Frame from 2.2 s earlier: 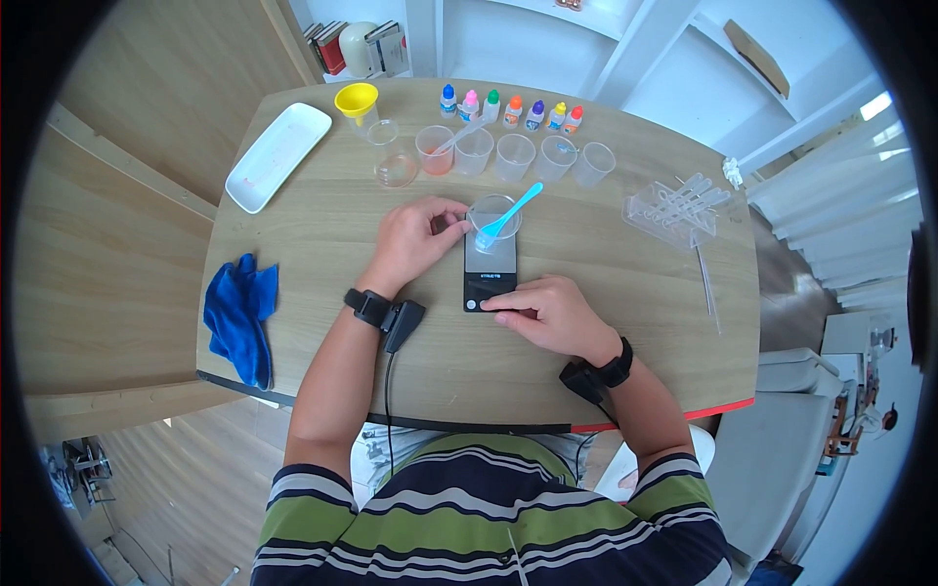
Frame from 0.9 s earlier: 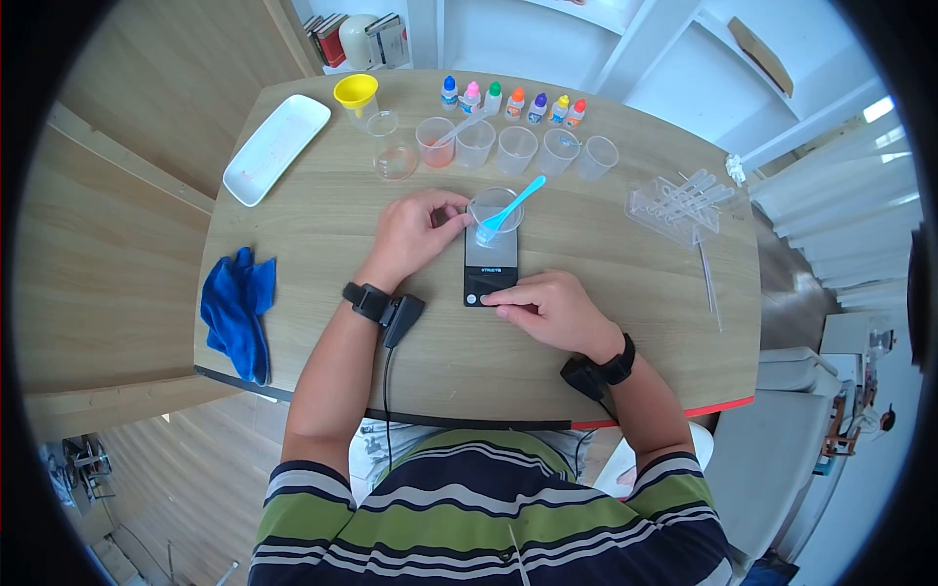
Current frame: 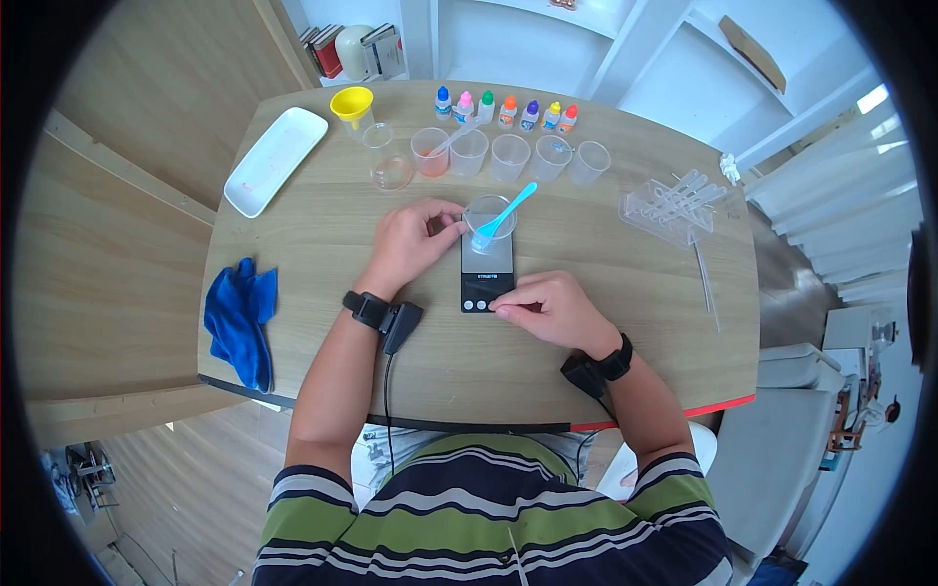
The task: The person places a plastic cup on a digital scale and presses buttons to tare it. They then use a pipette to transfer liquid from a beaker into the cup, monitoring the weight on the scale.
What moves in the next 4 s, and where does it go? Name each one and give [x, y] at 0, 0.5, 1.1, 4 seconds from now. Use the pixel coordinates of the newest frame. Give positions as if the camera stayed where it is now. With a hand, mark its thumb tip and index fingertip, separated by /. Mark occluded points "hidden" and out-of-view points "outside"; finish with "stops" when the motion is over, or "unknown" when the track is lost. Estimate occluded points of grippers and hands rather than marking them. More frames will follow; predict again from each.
right hand: [503, 313]/[493, 306] [502, 311]/[493, 307] [502, 311]/[494, 306] [507, 302]/[514, 303]

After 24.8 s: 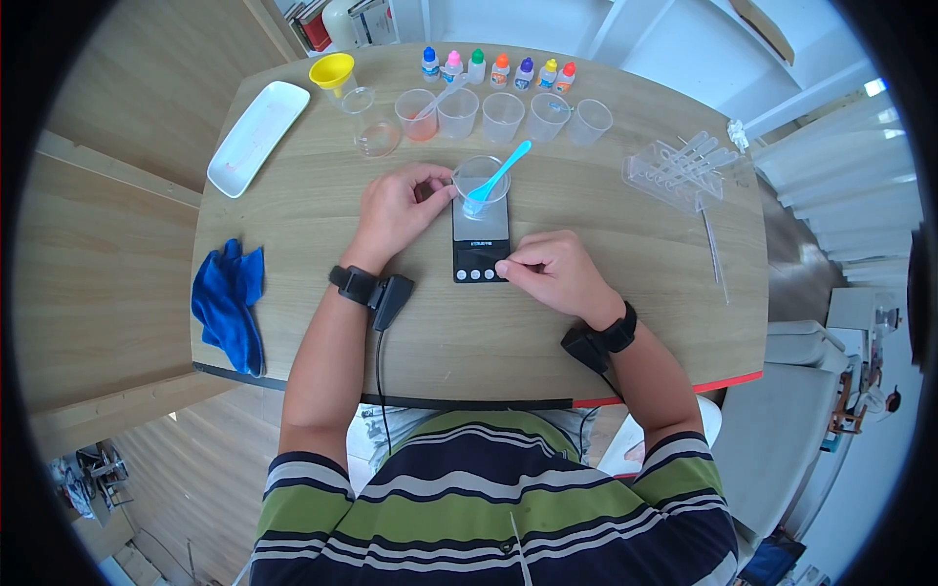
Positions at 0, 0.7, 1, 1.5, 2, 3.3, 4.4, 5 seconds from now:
right hand: [500, 269]/[512, 272] [501, 268]/[510, 259] [499, 268]/[511, 260] [501, 280]/[490, 272] [497, 279]/[493, 276] [493, 295]/[477, 280] [499, 289]/[485, 273] [498, 287]/[491, 276]

